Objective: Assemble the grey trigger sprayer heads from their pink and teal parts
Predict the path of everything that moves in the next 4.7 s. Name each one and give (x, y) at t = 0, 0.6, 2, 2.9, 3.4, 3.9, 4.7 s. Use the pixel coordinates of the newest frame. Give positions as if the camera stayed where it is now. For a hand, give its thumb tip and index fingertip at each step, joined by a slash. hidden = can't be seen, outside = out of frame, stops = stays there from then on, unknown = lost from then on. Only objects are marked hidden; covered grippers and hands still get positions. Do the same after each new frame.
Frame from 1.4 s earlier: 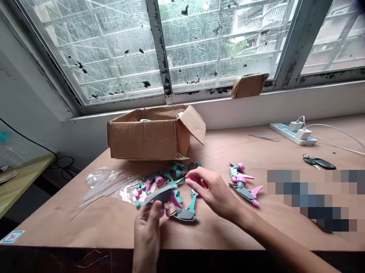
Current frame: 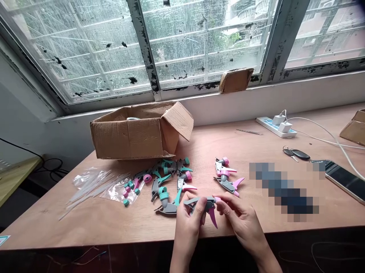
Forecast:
right hand: (217, 201)/(212, 202) (218, 208)/(214, 201) (217, 203)/(214, 200) (217, 200)/(216, 210) (215, 203)/(213, 199) (218, 198)/(225, 220) (217, 201)/(222, 221)

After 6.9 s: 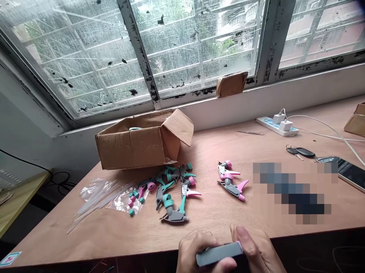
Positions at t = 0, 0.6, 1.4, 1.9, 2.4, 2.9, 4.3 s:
grey sprayer head with pink trigger: (221, 255) (216, 189) (222, 173) stops
small pink nozzle cap: (240, 246) (224, 206) (212, 175) stops
grey sprayer head with teal trigger: (175, 217) (175, 217) (175, 217) (175, 217) (175, 217) (175, 217) (200, 228)
small teal nozzle cap: (132, 212) (132, 212) (132, 212) hidden hidden hidden (231, 215)
left hand: (232, 263)/(219, 247) (208, 199)/(218, 185) (230, 207)/(216, 180) (141, 204)/(140, 193) (139, 196)/(141, 191) (137, 199)/(140, 196) (199, 235)/(205, 226)
right hand: (237, 229)/(246, 261) (227, 220)/(232, 227) (230, 222)/(228, 222) (229, 222)/(231, 229) (228, 221)/(229, 227) (229, 221)/(229, 228) (231, 220)/(224, 210)

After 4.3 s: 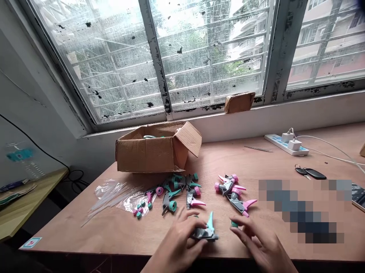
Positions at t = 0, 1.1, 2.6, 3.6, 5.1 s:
grey sprayer head with teal trigger: (204, 234) (216, 236) (215, 240) stops
small teal nozzle cap: (234, 224) (230, 231) (229, 234) stops
left hand: (202, 241)/(209, 233) (222, 242)/(224, 235) (224, 243)/(228, 246) (223, 242)/(227, 248) (226, 243)/(229, 247)
right hand: (234, 231)/(228, 220) (233, 236)/(227, 228) (232, 239)/(226, 239) (237, 235)/(227, 236) (231, 242)/(227, 237)

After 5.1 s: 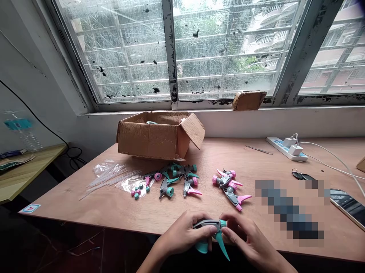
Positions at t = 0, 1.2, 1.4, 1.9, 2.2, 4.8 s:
grey sprayer head with teal trigger: (209, 226) (208, 226) (208, 226) (210, 229) (210, 229) (210, 243)
left hand: (219, 229)/(221, 233) (219, 228)/(221, 234) (219, 228)/(221, 234) (220, 232)/(222, 236) (222, 235)/(223, 238) (222, 248)/(218, 248)
right hand: (223, 229)/(219, 225) (223, 230)/(219, 227) (223, 227)/(218, 226) (221, 234)/(220, 236) (223, 232)/(228, 247) unknown

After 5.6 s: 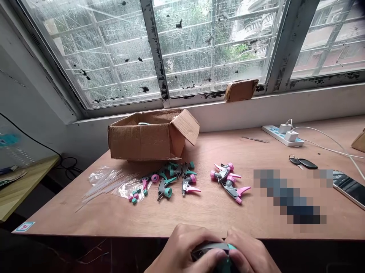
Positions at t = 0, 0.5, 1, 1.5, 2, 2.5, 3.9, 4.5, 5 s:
grey sprayer head with teal trigger: (212, 251) (213, 246) (217, 265) (211, 249) (220, 245) (245, 182) (245, 186) (249, 194) (249, 194)
small teal nozzle cap: hidden (230, 243) (230, 246) (229, 248) (230, 240) (261, 191) (257, 194) (258, 204) (258, 204)
grey sprayer head with teal trigger: (161, 187) (161, 187) (161, 187) (161, 187) (161, 187) (161, 187) (173, 198) (194, 211) (202, 212)
small teal nozzle cap: (145, 193) (145, 193) (145, 193) (145, 193) (145, 193) (145, 193) (182, 202) (202, 213) (212, 217)
left hand: (222, 258)/(225, 250) (222, 254)/(223, 245) (230, 259)/(226, 269) (222, 239)/(220, 252) (227, 259)/(228, 245) (158, 193)/(157, 184) (182, 204)/(186, 202) (204, 220)/(211, 215) (209, 223)/(214, 208)

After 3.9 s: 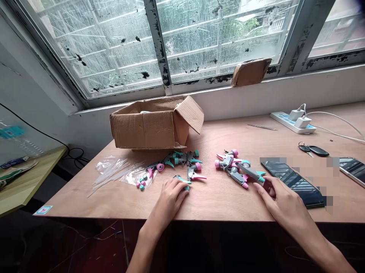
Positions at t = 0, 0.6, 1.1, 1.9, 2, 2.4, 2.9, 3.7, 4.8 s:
grey sprayer head with teal trigger: (250, 173) (254, 180) stops
small teal nozzle cap: (262, 180) (264, 189) (264, 189) (264, 189) (264, 189) (264, 189) (264, 189) hidden hidden
grey sprayer head with teal trigger: (178, 184) (200, 195) (209, 196) (205, 195) (205, 194) (207, 192) (209, 198) (210, 203) (207, 201)
small teal nozzle cap: (187, 188) (208, 197) (219, 200) (219, 193) (220, 192) (221, 192) (222, 197) (223, 202) (221, 200)
left hand: (187, 190)/(191, 187) (210, 204)/(217, 199) (214, 207)/(220, 193) (209, 190)/(210, 187) (213, 195)/(210, 187) (211, 197)/(201, 188) (210, 197)/(206, 186) (210, 203)/(208, 188) (209, 200)/(207, 187)
right hand: (256, 184)/(260, 180) (209, 205)/(207, 202) (219, 203)/(213, 203) (219, 196)/(212, 193) (220, 195)/(213, 192) (222, 193)/(215, 191) (221, 200)/(215, 196) (224, 199)/(224, 212) (220, 203)/(219, 204)

